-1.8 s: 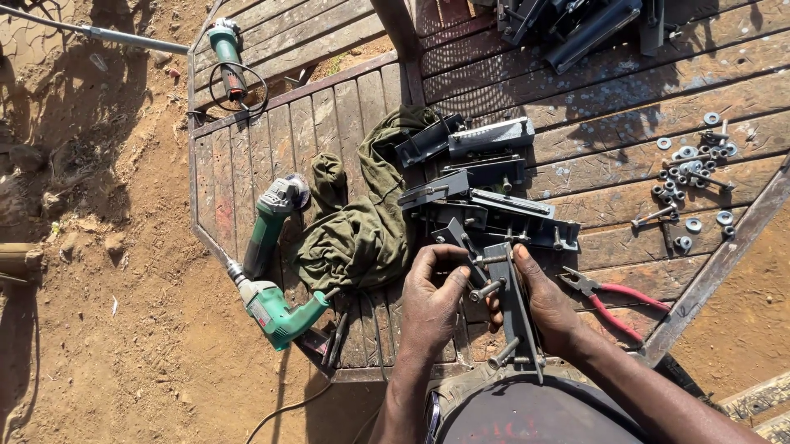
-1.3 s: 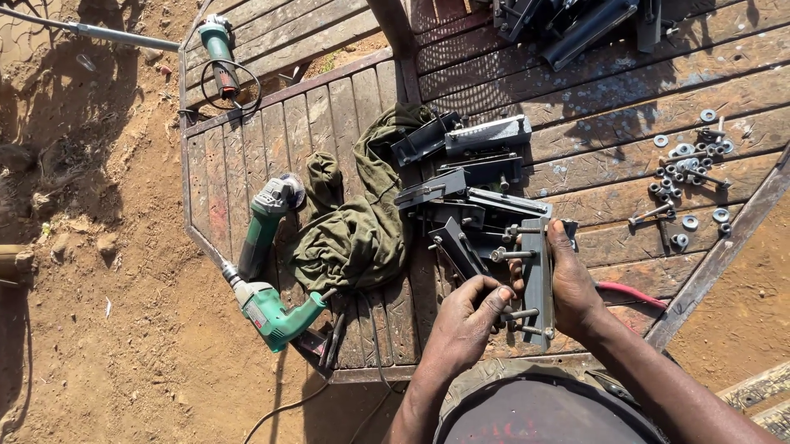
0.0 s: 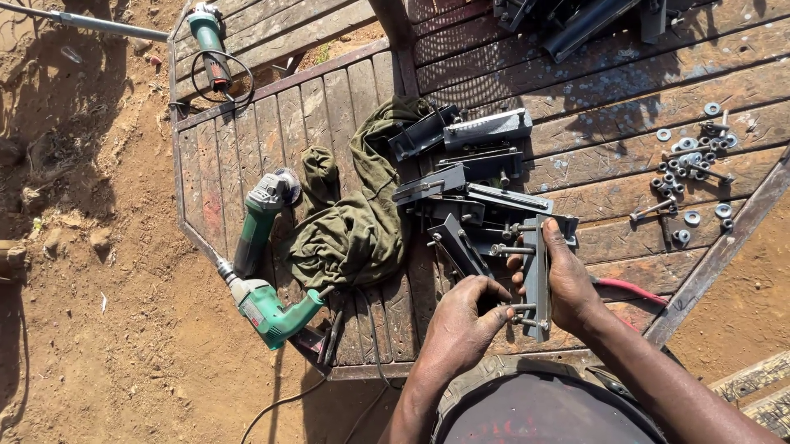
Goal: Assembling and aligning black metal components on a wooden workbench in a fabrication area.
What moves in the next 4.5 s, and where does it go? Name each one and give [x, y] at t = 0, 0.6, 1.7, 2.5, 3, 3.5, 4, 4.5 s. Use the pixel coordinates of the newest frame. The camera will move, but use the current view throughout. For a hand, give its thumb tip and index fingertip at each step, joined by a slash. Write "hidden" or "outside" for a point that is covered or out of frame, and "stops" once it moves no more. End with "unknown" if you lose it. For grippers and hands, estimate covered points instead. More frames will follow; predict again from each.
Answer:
left hand: [509, 310]/[508, 302] [490, 317]/[515, 300] [517, 318]/[510, 314] [510, 334]/[520, 316] [516, 320]/[518, 303] [490, 317]/[516, 302] [435, 286]/[442, 290] [452, 312]/[447, 306]
right hand: [553, 220]/[517, 239] [552, 217]/[513, 235] [563, 227]/[526, 238] [561, 229]/[526, 243] [562, 229]/[529, 242] [553, 233]/[527, 248] [551, 222]/[531, 244] [529, 240]/[517, 262]

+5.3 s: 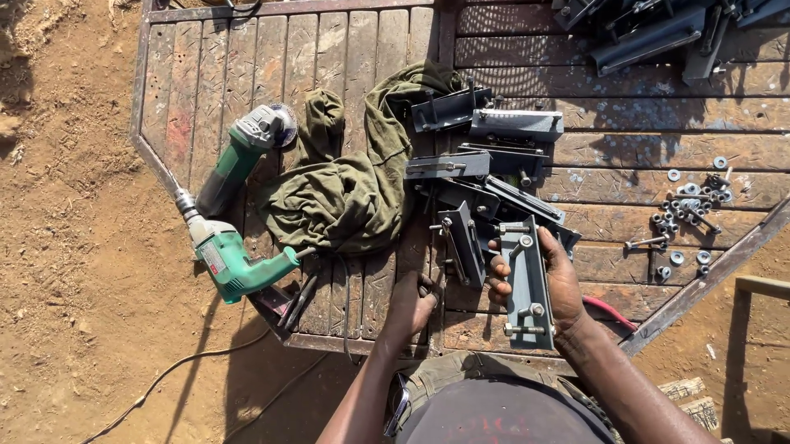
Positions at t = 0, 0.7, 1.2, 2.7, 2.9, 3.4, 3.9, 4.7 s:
dark metal bracket with bolts: [526, 284] [507, 298] [510, 294] [502, 308] [506, 303] [516, 294] [505, 302] [571, 73]
left hand: [434, 299]/[431, 290] [433, 299]/[430, 290] [433, 299]/[430, 289] [479, 282]/[482, 282] [480, 272]/[483, 264] [478, 262]/[493, 262] [437, 288]/[433, 285] [435, 297]/[432, 287]
right hand: [542, 229]/[488, 243] [517, 245]/[468, 258] [520, 239]/[470, 252] [498, 260]/[484, 268] [503, 256]/[488, 268] [507, 241]/[498, 258] [483, 263]/[496, 267] [528, 143]/[538, 127]

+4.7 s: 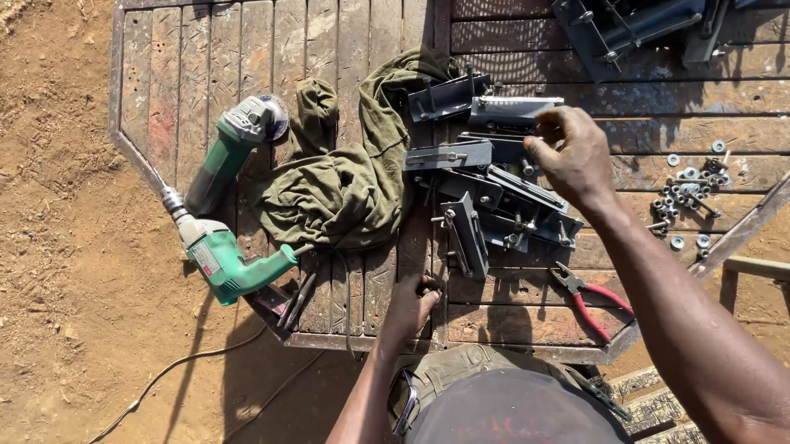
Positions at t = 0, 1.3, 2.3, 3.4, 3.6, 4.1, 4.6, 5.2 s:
dark metal bracket with bolts: [449, 97] [484, 22] [553, 299] [570, 308] [583, 299] [586, 294] [588, 298] [570, 307]
left hand: [437, 293]/[432, 283] [431, 303]/[431, 292] [520, 258]/[524, 260] [528, 293]/[536, 291] [549, 332]/[550, 336] [547, 334]/[543, 324] [552, 335]/[554, 338] [502, 257]/[505, 245]
right hand: [531, 134]/[541, 118] [474, 34]/[506, 6] [558, 257]/[535, 251] [586, 255]/[565, 271] [589, 248]/[561, 255] [594, 246]/[563, 251] [592, 245]/[563, 248] [591, 247]/[549, 279]

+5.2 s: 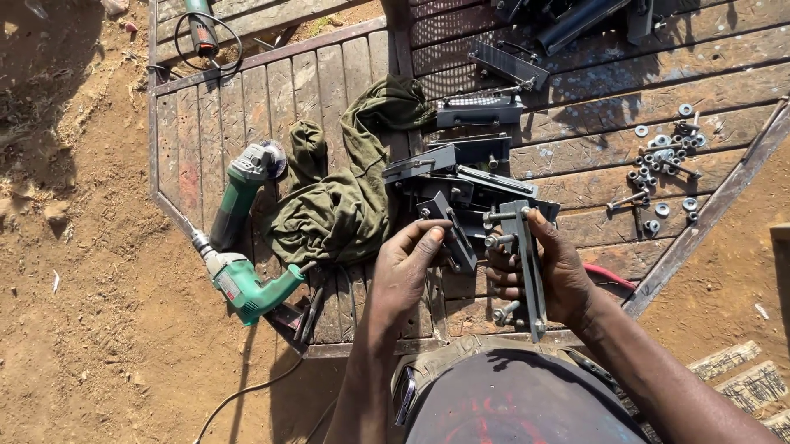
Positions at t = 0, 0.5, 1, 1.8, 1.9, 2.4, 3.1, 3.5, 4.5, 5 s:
dark metal bracket with bolts: [523, 269] [512, 285] [506, 290] [498, 290] [496, 289] [500, 287] [495, 285] [498, 283] [493, 281] [521, 245]
left hand: [441, 228]/[450, 220] [475, 236]/[483, 232] [470, 247]/[476, 239] [467, 253]/[470, 244] [466, 247]/[467, 245] [463, 245]/[467, 247] [461, 266]/[471, 251] [454, 260]/[472, 243] [464, 251]/[472, 235] [486, 268]/[486, 266]
right hand: [532, 211]/[502, 247] [525, 227]/[485, 270] [511, 232]/[481, 269] [496, 236]/[472, 275] [497, 237]/[474, 277] [499, 233]/[475, 270] [494, 239]/[468, 269] [494, 237]/[469, 266] [489, 234]/[464, 253] [545, 193]/[495, 211]

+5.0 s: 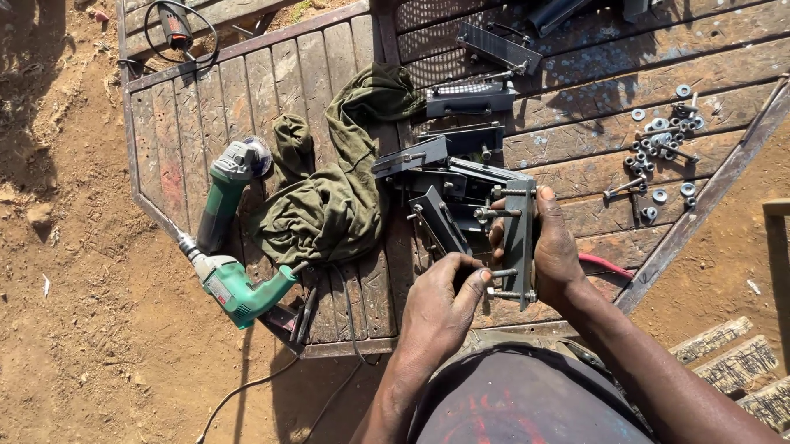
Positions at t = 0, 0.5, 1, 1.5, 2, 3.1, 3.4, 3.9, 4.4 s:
dark metal bracket with bolts: [518, 243] [519, 245] [516, 246] [518, 245] [519, 237] [468, 278] [458, 296] [539, 48] [536, 8]
left hand: [483, 270]/[483, 266] [486, 293]/[500, 280] [487, 270]/[491, 267] [492, 279]/[506, 264] [474, 277]/[490, 273] [416, 266]/[427, 286] stops
right hand: [542, 187]/[491, 207] [549, 189]/[494, 208] [541, 191]/[491, 209] [542, 191]/[494, 209] [539, 184]/[492, 204] [456, 231]/[443, 252] [434, 275]/[438, 278] [524, 26]/[515, 38] [506, 94]/[516, 90]

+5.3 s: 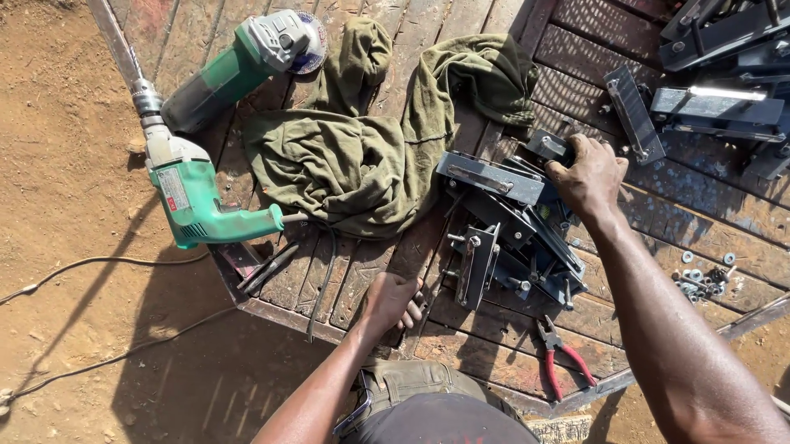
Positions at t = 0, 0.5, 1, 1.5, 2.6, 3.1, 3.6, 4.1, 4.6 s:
grey metal bracket with bolts: [555, 149] [672, 204] [620, 327] [581, 382] [583, 398] [569, 398] [537, 356] [527, 333] [519, 340]
left hand: [420, 286]/[420, 302] [420, 283]/[421, 302] [420, 291]/[417, 301] [408, 298]/[402, 304] [433, 307]/[422, 320] [430, 306]/[421, 320] [425, 299]/[419, 311] [426, 293]/[422, 307] [431, 299]/[423, 320]
right hand: [552, 165]/[565, 144] [647, 213]/[662, 210] [652, 306]/[649, 304] [633, 335]/[578, 339] [623, 334]/[578, 377] [610, 331]/[568, 370] [586, 308]/[543, 330] [573, 285]/[530, 307] [568, 288]/[523, 319]

